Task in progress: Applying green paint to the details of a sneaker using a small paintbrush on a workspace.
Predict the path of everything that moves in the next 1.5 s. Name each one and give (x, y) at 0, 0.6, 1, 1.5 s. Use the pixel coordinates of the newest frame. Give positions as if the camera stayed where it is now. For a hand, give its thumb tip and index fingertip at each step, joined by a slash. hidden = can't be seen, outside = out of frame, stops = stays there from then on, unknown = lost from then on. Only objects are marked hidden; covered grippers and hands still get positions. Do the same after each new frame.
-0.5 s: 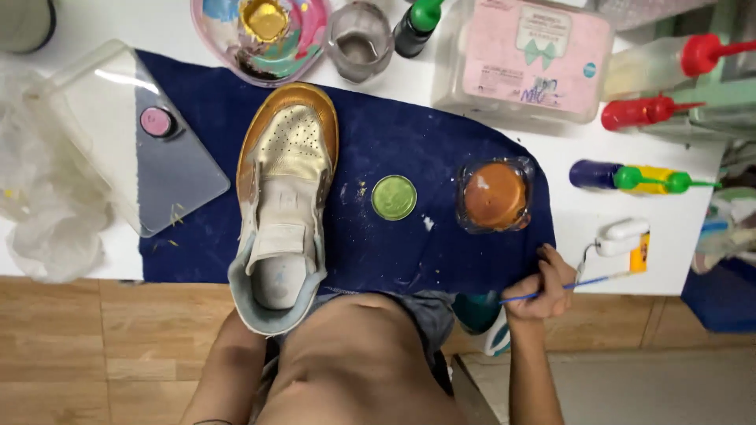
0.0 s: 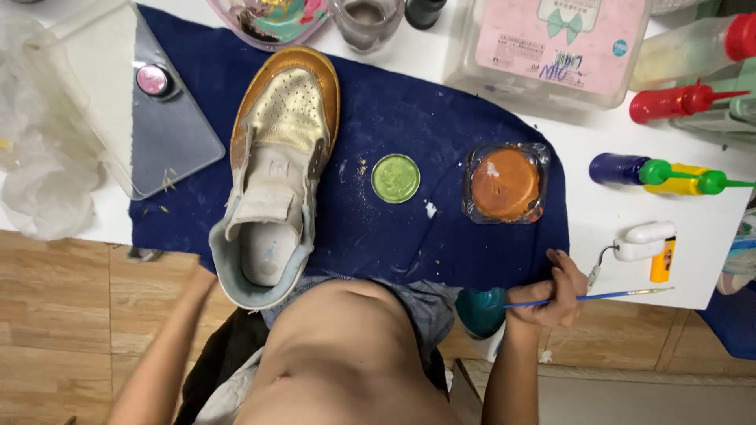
white and gold sneaker: (274, 179) (270, 173) (261, 168) (267, 179)
thin blue paintbrush: (588, 297) (596, 311) (594, 312) (584, 301)
left hand: (223, 200)/(240, 193) (281, 272)/(284, 252) (253, 246)/(247, 235) (282, 288)/(272, 260)
right hand: (554, 280)/(550, 272) (563, 303)/(562, 281) (565, 302)/(560, 281) (569, 290)/(564, 270)

